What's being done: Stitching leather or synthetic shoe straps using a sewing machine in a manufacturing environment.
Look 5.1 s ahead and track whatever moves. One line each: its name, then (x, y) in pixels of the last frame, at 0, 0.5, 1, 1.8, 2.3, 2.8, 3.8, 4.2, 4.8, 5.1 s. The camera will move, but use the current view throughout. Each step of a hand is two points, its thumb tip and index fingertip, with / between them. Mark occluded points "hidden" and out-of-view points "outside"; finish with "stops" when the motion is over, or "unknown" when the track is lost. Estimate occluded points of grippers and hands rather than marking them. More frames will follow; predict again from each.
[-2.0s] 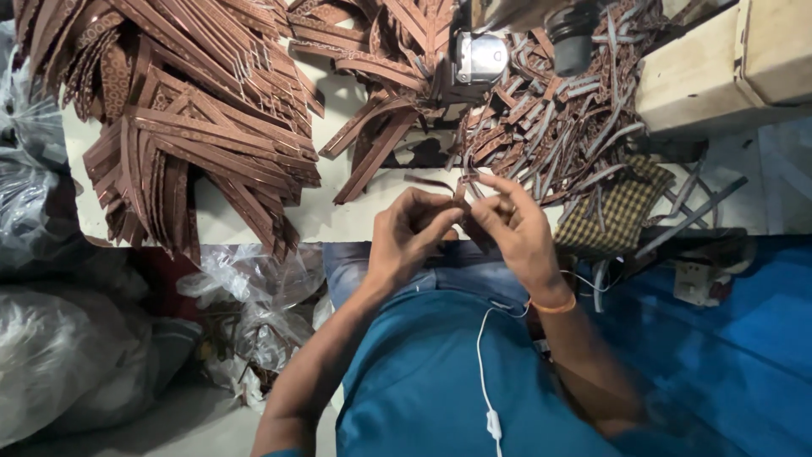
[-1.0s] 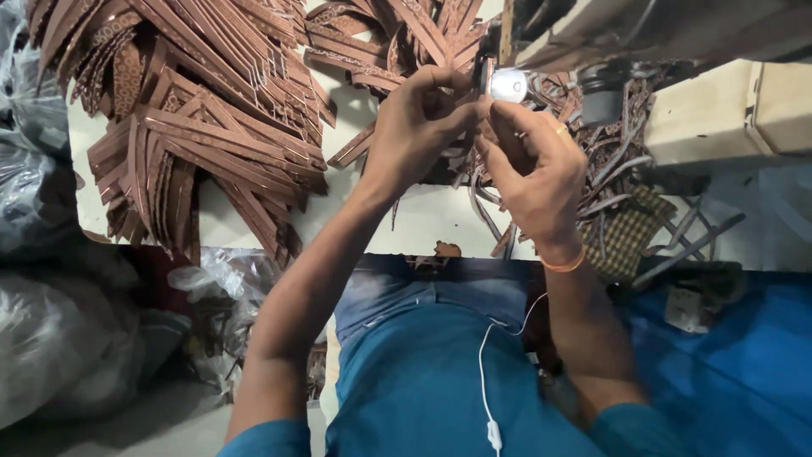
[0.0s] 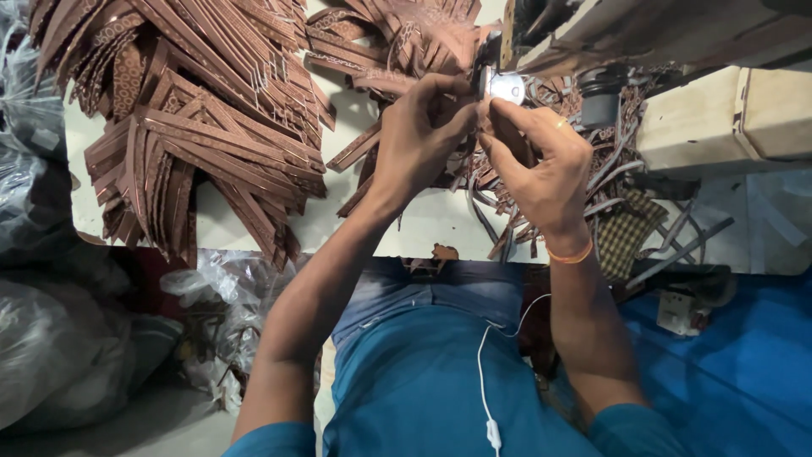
brown V-shaped strap with toe loop: (483, 107) (484, 107) (485, 103) (488, 89) (480, 103) (477, 102) (473, 83) (456, 29) (443, 64) (443, 64)
thin brown and grey strip: hidden hidden hidden hidden hidden hidden (486, 220) (486, 220) (476, 209) (473, 206)
left hand: (476, 107)/(464, 92) (462, 109)/(466, 89) (476, 113)/(464, 83) (476, 106)/(467, 57) (486, 138)/(482, 121) (458, 118)/(471, 104) (461, 94)/(469, 69) (458, 49)/(467, 70) (428, 183)/(431, 181) (465, 193)/(464, 188)
right hand: (485, 138)/(496, 100) (494, 112)/(495, 102) (484, 142)/(485, 129) (511, 132)/(501, 92) (506, 153)/(512, 133) (521, 130)/(507, 109) (732, 160)/(771, 137) (667, 185)/(687, 173) (475, 209)/(483, 205) (473, 217)/(480, 202)

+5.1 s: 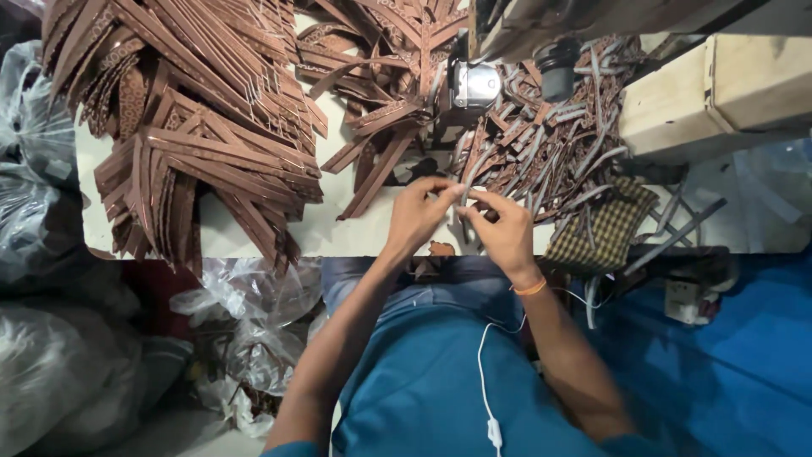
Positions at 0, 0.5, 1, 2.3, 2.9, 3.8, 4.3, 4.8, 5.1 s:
thin brown and grey strip: (463, 197) (460, 192) (463, 195) (443, 230) (453, 212) (449, 203) (472, 208) stops
brown V-shaped strap: (142, 132) (142, 132) (142, 132) (136, 143) (450, 212) (446, 193) (469, 231) stops
left hand: (456, 186)/(455, 183) (454, 188)/(454, 190) (456, 210)/(456, 203) (151, 148)/(125, 145) (447, 214)/(447, 201) (443, 199)/(451, 186) (466, 238)/(475, 227) (463, 241)/(466, 232) (462, 238)/(457, 233)
right hand: (464, 208)/(470, 194) (470, 205)/(470, 201) (470, 200)/(468, 194) (451, 220)/(446, 211) (461, 225)/(456, 205) (473, 258)/(462, 242) (476, 215)/(474, 203) (475, 213)/(483, 201) (474, 208)/(488, 201)

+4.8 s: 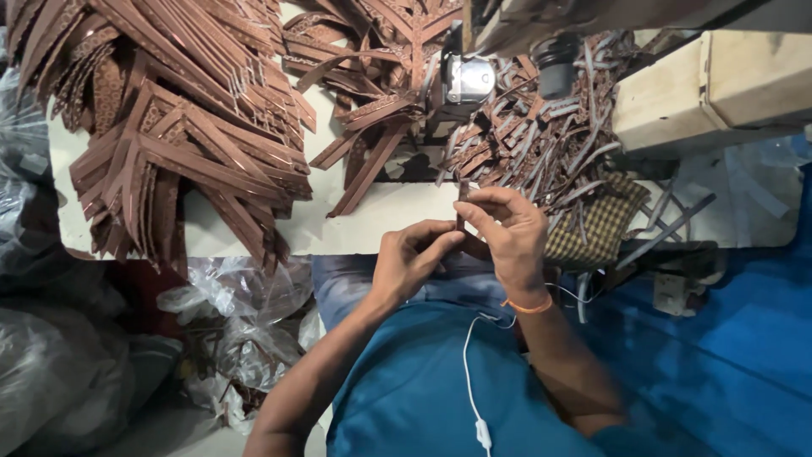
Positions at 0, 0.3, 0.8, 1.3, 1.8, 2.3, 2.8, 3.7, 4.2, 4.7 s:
thin brown and grey strip: (462, 206) (461, 203) (462, 202) (450, 173) (456, 77) (452, 75) (450, 71) (449, 58) (448, 46) (471, 79)
brown V-shaped strap: (461, 231) (460, 229) (460, 232) (449, 205) (453, 101) (449, 92) (449, 93) (453, 83) (454, 76) (444, 88)
left hand: (453, 237)/(457, 228) (453, 234)/(448, 229) (459, 241)/(451, 230) (449, 208)/(437, 196) (456, 98)/(435, 89) (452, 90)/(433, 81) (449, 89)/(436, 78) (445, 89)/(434, 67) (450, 90)/(435, 45) (447, 113)/(439, 86)
right hand: (465, 209)/(474, 196) (464, 203)/(479, 196) (468, 197)/(482, 193) (465, 216)/(462, 201) (458, 137)/(468, 99) (456, 118)/(461, 84) (454, 119)/(463, 81) (465, 116)/(460, 89) (477, 113)/(458, 75) (499, 110)/(498, 86)

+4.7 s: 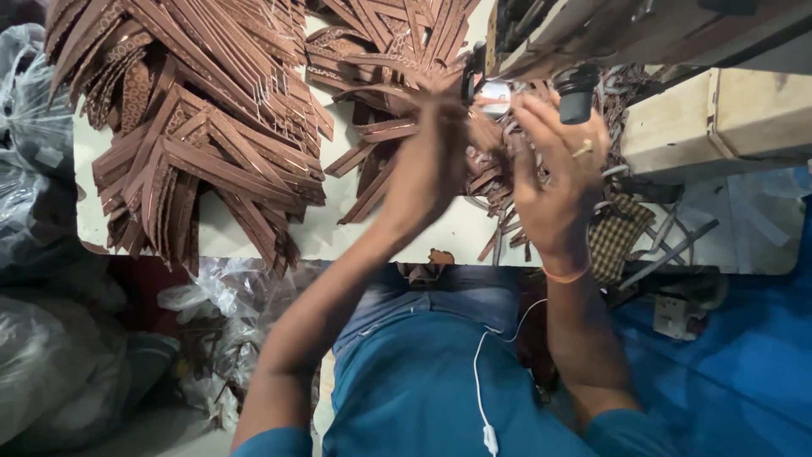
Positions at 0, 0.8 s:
left hand: (466, 134)/(460, 108) (448, 114)/(457, 96)
right hand: (518, 135)/(519, 112) (496, 151)/(486, 120)

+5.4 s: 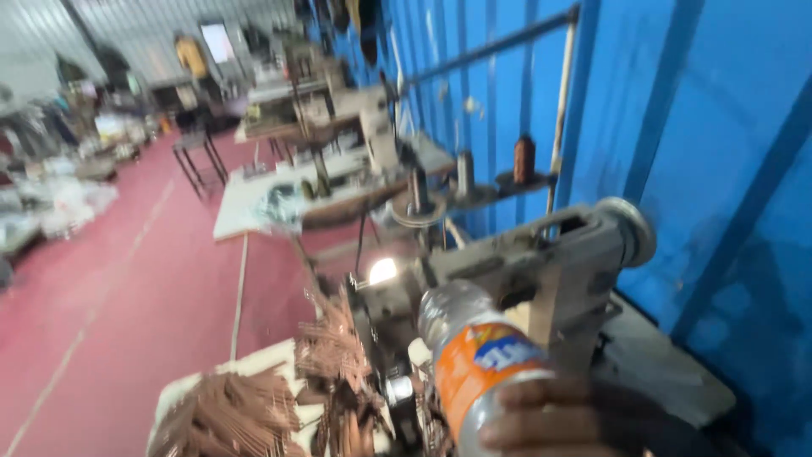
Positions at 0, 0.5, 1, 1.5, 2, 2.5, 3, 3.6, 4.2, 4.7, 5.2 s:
plastic bottle with orange label: hidden hidden (502, 435) (688, 326) hidden hidden hidden hidden hidden hidden hidden
loose heap of stitched brown straps: (336, 368) (336, 368) (336, 368) (344, 412) (342, 366) (345, 371) (346, 380) (351, 393) stops
thin brown and grey strip: hidden hidden hidden hidden hidden hidden (437, 444) outside outside outside outside

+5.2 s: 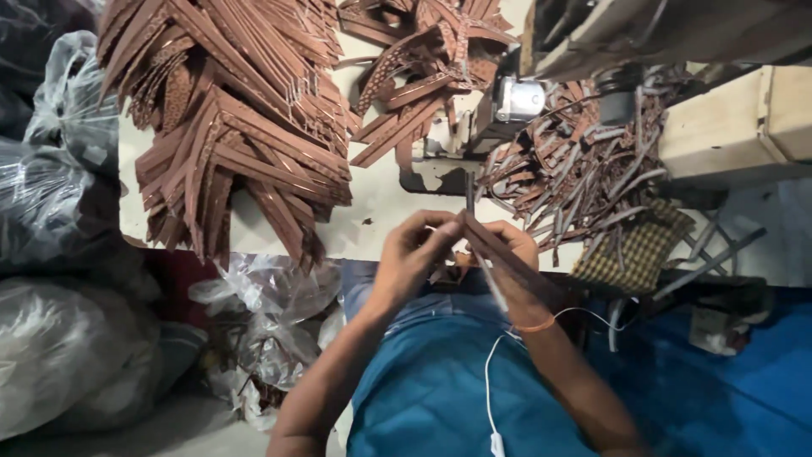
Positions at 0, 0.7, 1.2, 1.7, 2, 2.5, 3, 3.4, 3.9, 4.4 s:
thin brown and grey strip: (475, 239) (478, 231) (475, 224) (494, 226) (504, 223) (501, 228) (501, 232) (504, 225) (501, 221) (486, 194)
brown V-shaped strap: (464, 221) (476, 225) (471, 204) (487, 229) (496, 247) (494, 253) (493, 256) (497, 253) (493, 247) (479, 226)
left hand: (451, 228)/(457, 225) (471, 225)/(475, 219) (468, 212)/(473, 206) (483, 238)/(492, 231) (492, 258)/(495, 240) (490, 263)/(490, 246) (487, 259)/(486, 250) (495, 262)/(485, 248) (489, 257)/(484, 246) (480, 235)/(473, 224)
right hand: (476, 238)/(471, 235) (485, 245)/(483, 224) (485, 268)/(478, 259) (502, 259)/(500, 248) (502, 238)/(500, 226) (502, 239)/(507, 225) (502, 234)/(516, 228) (506, 223)/(525, 218) (503, 220)/(518, 213) (493, 239)/(492, 224)

